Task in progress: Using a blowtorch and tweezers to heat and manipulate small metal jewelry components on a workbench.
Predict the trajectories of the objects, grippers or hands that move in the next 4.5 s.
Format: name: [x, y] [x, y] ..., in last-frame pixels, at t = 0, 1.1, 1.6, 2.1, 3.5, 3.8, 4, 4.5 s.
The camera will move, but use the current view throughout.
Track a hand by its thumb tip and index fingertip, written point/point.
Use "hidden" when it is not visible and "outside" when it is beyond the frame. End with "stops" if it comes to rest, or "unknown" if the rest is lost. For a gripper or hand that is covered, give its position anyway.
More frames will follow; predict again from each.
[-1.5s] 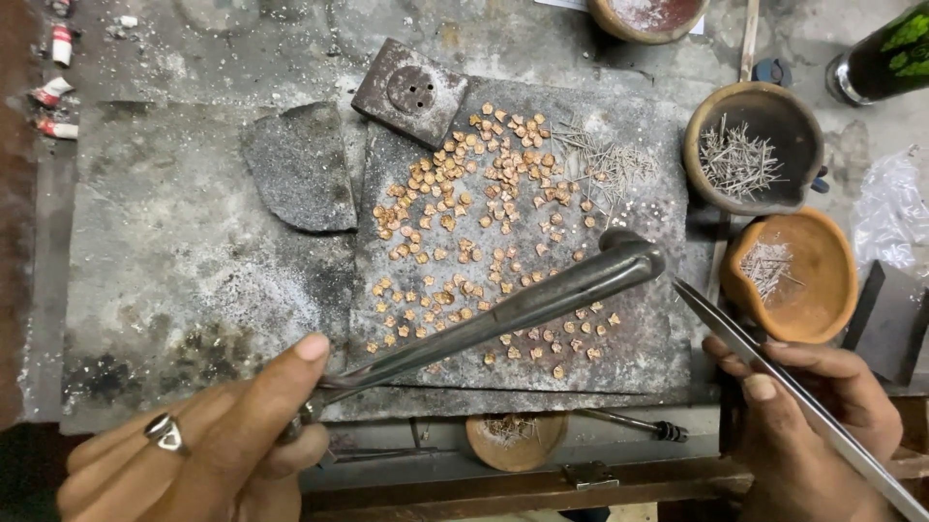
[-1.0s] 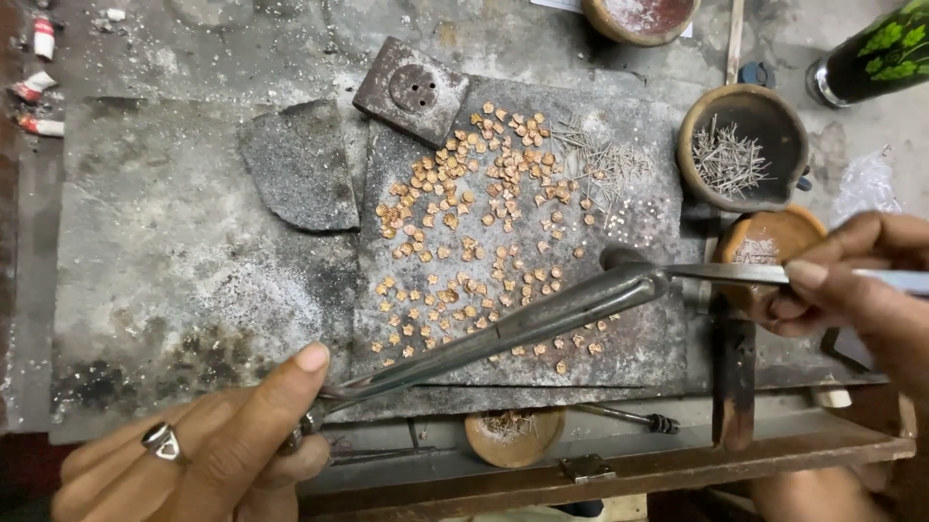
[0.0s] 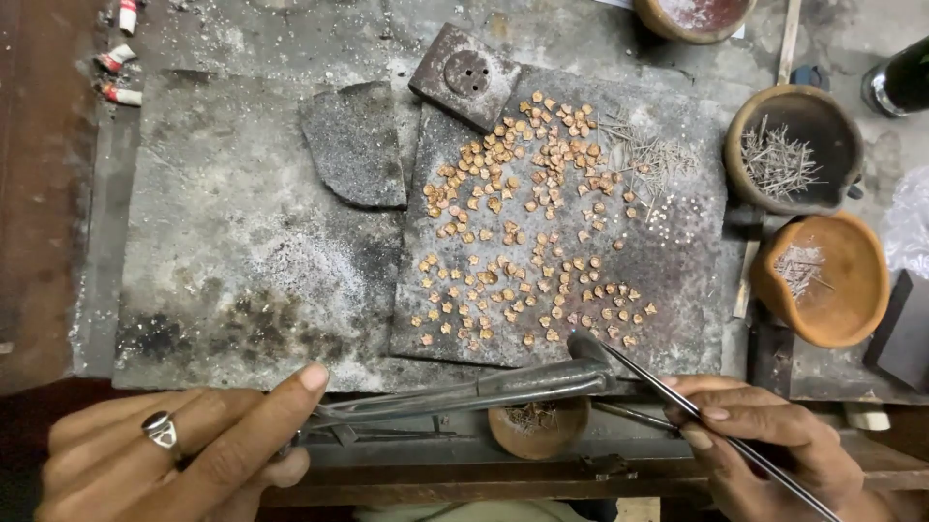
left hand: [301, 403]/[318, 370] [336, 411]/[331, 382] [332, 412]/[335, 378] [331, 409]/[336, 377] [293, 383]/[316, 370] [292, 388]/[320, 369] [312, 415]/[331, 375] [311, 420]/[338, 379]
right hand: [695, 433]/[710, 421] [662, 422]/[677, 413] [658, 423]/[674, 412] [661, 426]/[674, 410] [673, 420]/[689, 397] stops

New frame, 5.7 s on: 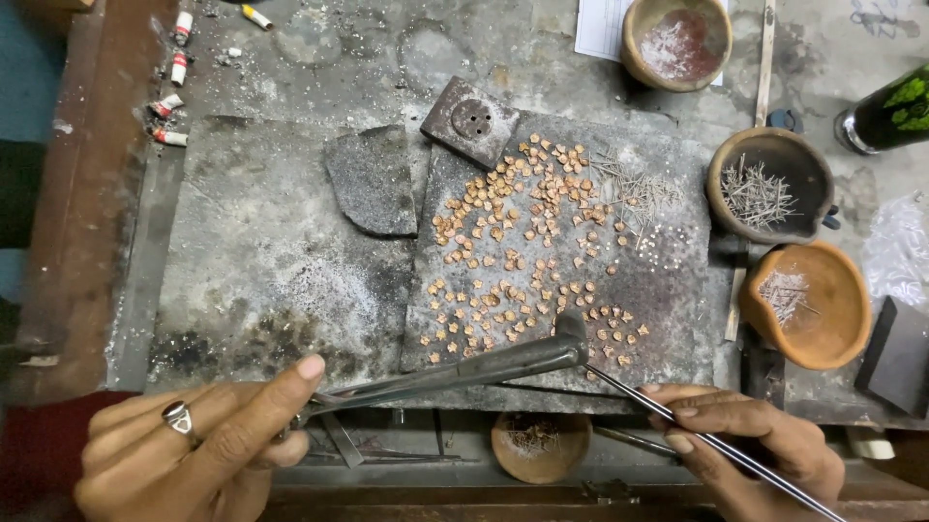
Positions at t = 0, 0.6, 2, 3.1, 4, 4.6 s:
metal blowtorch: [443, 377] [444, 386] [463, 420] [433, 369] [469, 271] [513, 235]
long steel tweezers: [718, 447] [716, 447] [718, 444] [713, 445] [771, 446] [863, 310]
left hand: [298, 389]/[311, 365] [285, 390]/[310, 371] [323, 434]/[345, 397] [266, 381]/[285, 363] [244, 370]/[283, 291] [370, 316]/[360, 247]
right hand: [662, 435]/[676, 424] [662, 442]/[671, 421] [663, 438]/[674, 421] [660, 439]/[670, 423] [710, 431]/[723, 406] [764, 285]/[783, 259]

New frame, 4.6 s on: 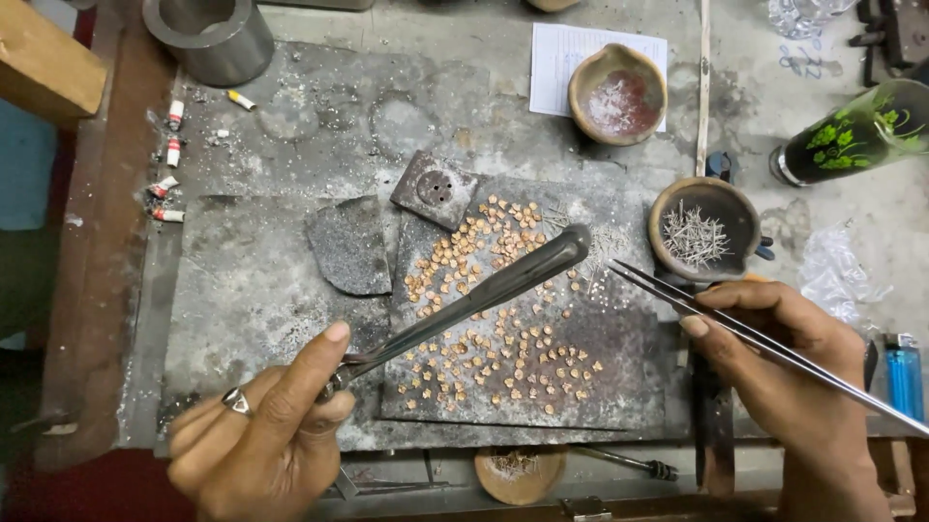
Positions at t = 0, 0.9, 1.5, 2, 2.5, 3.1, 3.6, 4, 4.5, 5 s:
metal blowtorch: [457, 312] [450, 327] [456, 356] [468, 362] [477, 370] [481, 369] [479, 361] [488, 348] [498, 352] [504, 359]
long steel tweezers: [769, 348] [740, 323] [768, 403] [769, 432] [755, 434] [741, 447] [741, 441] [714, 421] stops
left hand: [337, 394]/[330, 331] [296, 381]/[321, 342] [312, 399]/[323, 354] [322, 396]/[342, 365] [339, 395]/[355, 366] [328, 391]/[363, 366] [349, 382]/[364, 359] [389, 375]/[396, 350] [387, 377]/[400, 350] [408, 389]/[411, 351]
right hand: [691, 325]/[705, 302] [663, 289]/[680, 278] [708, 379]/[722, 378] [700, 410]/[716, 391] [689, 410]/[703, 394] [676, 426]/[686, 409] [673, 409]/[691, 402] [644, 386]/[662, 378] [652, 392]/[669, 377] [650, 391]/[667, 382]

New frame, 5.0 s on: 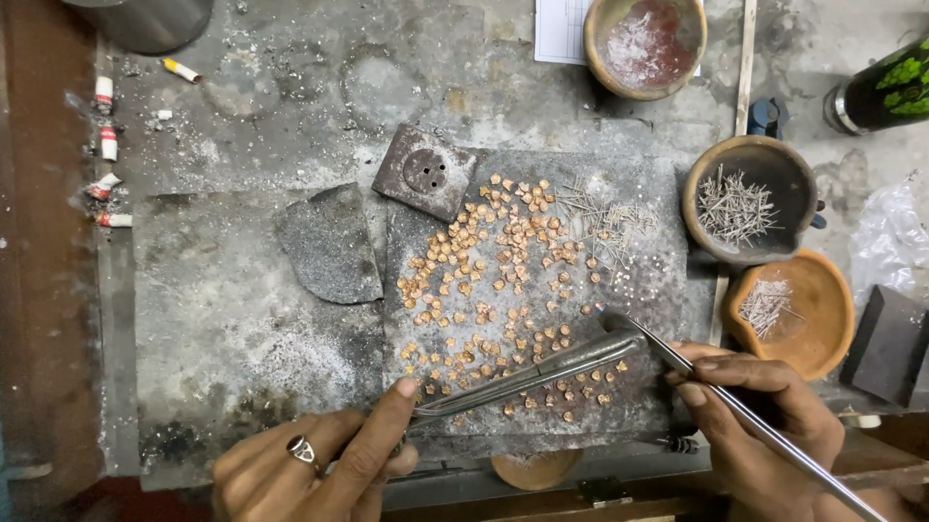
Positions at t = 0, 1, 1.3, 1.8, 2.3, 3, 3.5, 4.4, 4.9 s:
metal blowtorch: [520, 380] [513, 386] [459, 411] [456, 439] [470, 438] [467, 429] [470, 427] [439, 428] [440, 431]
long steel tweezers: [761, 426] [758, 426] [722, 440] [697, 437] [706, 447] [702, 444] [701, 444] [710, 450] [702, 450]
left hand: [411, 416]/[410, 382] [396, 423]/[396, 388] [312, 459]/[308, 418] [322, 459]/[324, 433] [348, 453]/[340, 434] [348, 443]/[346, 428] [353, 449]/[350, 427] [268, 471]/[260, 415] [267, 477]/[250, 422]
right hand: [684, 390]/[704, 381] [685, 390]/[701, 380] [677, 425]/[694, 409] [660, 431]/[672, 415] [661, 432]/[675, 417] [657, 428]/[671, 415] [658, 430]/[671, 416] [657, 430]/[670, 417] [648, 432]/[664, 416]

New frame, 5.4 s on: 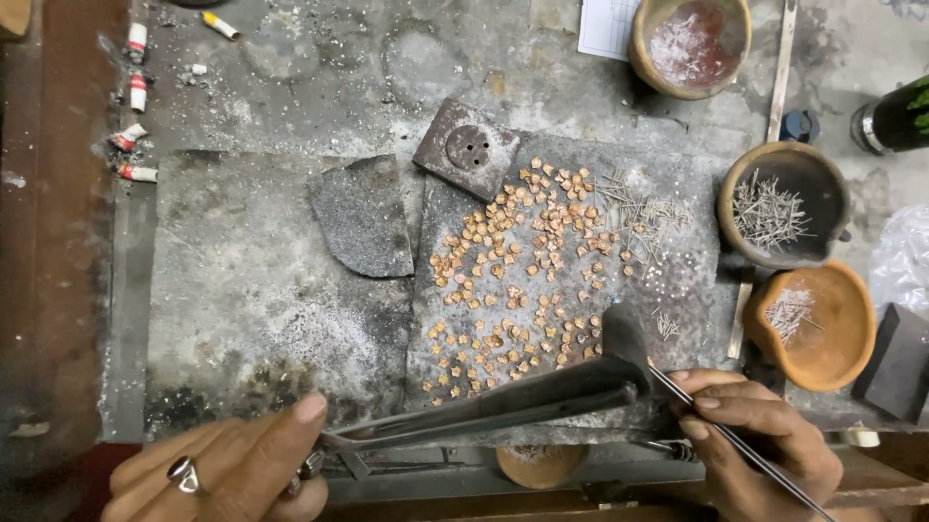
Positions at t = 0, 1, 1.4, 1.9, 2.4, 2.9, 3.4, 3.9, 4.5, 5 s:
metal blowtorch: [486, 410] [532, 387] [575, 372] [602, 369] [607, 369] [610, 369] [538, 386] [512, 424] [520, 422] [519, 417]
long steel tweezers: [740, 445] [841, 331] [872, 393] [826, 440] [822, 443] [823, 444] [786, 447] [730, 455] [728, 462] [724, 462]
left hand: [271, 440]/[308, 383] [399, 445]/[405, 380] [442, 415]/[468, 364] [460, 398]/[492, 358] [476, 392]/[499, 362] [471, 393]/[502, 364] [380, 429]/[403, 383] [381, 430]/[381, 410] [391, 431]/[391, 412] [394, 430]/[391, 409]
right hand: [686, 423]/[704, 410] [774, 311]/[799, 326] [771, 358]/[799, 365] [752, 389]/[779, 390] [751, 396]/[782, 392] [754, 395]/[784, 396] [757, 433]/[777, 429] [696, 442]/[715, 439] [690, 438]/[704, 436] [692, 438]/[705, 436]

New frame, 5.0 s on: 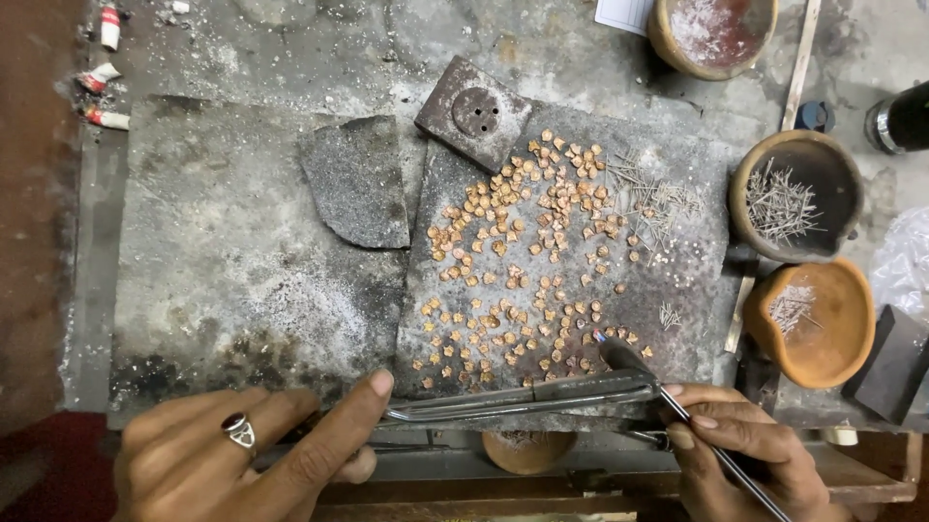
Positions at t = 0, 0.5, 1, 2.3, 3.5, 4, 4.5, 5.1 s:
metal blowtorch: [515, 400] [514, 400] [484, 389] [536, 362] [620, 333] [629, 327] stops
long steel tweezers: [718, 454] [719, 453] [718, 451] [842, 433] [830, 426] [809, 416] stops
left hand: [380, 408]/[379, 386] [378, 403]/[376, 383] [313, 401]/[309, 367] [385, 432]/[392, 344] [466, 363]/[489, 323] [495, 352]/[512, 319] [502, 357]/[519, 318] [501, 351]/[525, 322]
right hand: [686, 428]/[700, 427] [680, 426]/[698, 426] [680, 423]/[700, 428] [767, 412]/[789, 396] [770, 391]/[791, 384] [748, 376]/[769, 367] stops

